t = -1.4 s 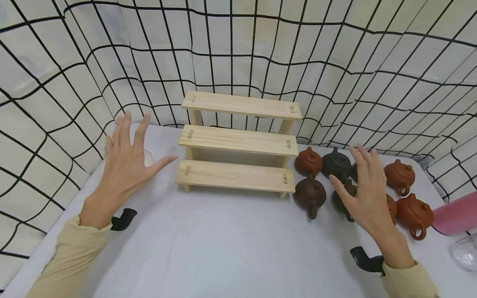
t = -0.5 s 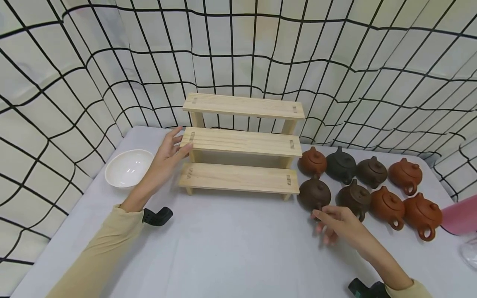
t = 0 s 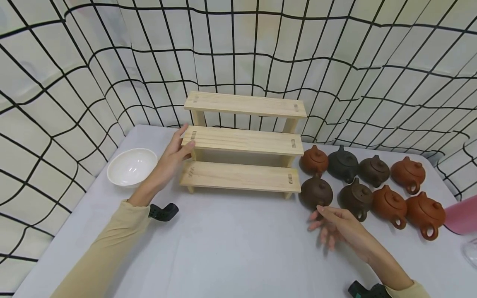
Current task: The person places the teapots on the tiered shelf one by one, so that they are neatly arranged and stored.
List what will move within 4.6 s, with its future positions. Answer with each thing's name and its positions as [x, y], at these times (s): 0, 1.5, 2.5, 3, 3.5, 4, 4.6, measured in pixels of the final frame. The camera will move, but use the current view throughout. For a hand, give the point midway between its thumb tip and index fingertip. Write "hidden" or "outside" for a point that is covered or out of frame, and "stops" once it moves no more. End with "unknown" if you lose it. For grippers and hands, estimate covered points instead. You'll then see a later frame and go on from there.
round dark brown clay teapot: [316, 194] [278, 133] [214, 87] stops
right hand: [303, 212] [278, 162] [208, 103] [201, 105] [195, 104] [207, 107] [277, 165]

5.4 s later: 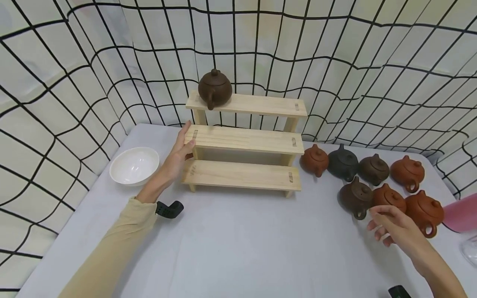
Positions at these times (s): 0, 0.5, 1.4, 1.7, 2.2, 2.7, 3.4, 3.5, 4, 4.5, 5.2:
gray-brown clay teapot: [356, 197] [356, 197] [356, 197] [356, 197] [368, 188] [340, 153] [271, 101] [266, 98] [254, 90] stops
right hand: [360, 209] [349, 212] [344, 211] [345, 211] [353, 207] [334, 177] [268, 116] [263, 113] [248, 104] [243, 104] [241, 104]

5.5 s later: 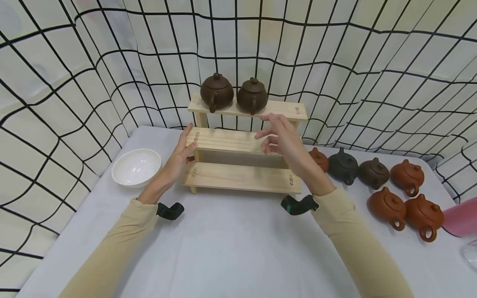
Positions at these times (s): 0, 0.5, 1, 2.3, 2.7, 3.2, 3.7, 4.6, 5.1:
red clay teapot: [387, 206] [387, 206] [387, 206] [387, 206] [386, 206] [384, 205] [384, 193] [324, 110] [299, 98]
right hand: [256, 117] [284, 140] [328, 155] unknown

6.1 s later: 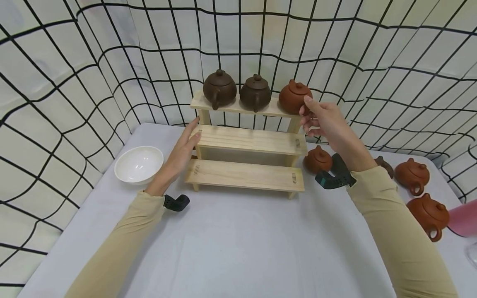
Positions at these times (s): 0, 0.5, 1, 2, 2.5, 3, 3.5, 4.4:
wide red clay teapot: [429, 214] [429, 214] [429, 214] [429, 214] [429, 214] [429, 214] [430, 213] [407, 203]
right hand: [291, 108] [290, 107] [293, 106] [304, 128] [392, 187] [436, 228] [398, 224] [391, 219]

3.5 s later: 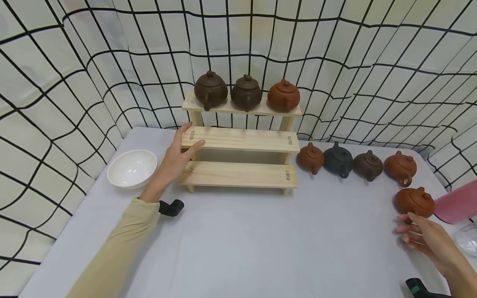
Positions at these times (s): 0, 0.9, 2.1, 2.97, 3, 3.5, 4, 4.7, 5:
wide red clay teapot: [414, 203] [393, 195] [223, 132] [209, 130] stops
right hand: [388, 215] [380, 211] [220, 153] [196, 151] [195, 151] [194, 151] [204, 152] [312, 164] [314, 170]

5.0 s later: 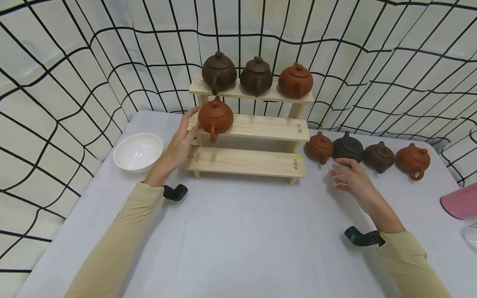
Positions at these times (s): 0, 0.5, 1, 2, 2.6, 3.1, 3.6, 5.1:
small red clay teapot: [319, 147] [319, 147] [318, 146] [332, 132] [275, 121] [261, 120] [258, 119] [254, 119]
right hand: [323, 162] [310, 159] [306, 157] [330, 147] [280, 137] [261, 133] [247, 134] [330, 154]

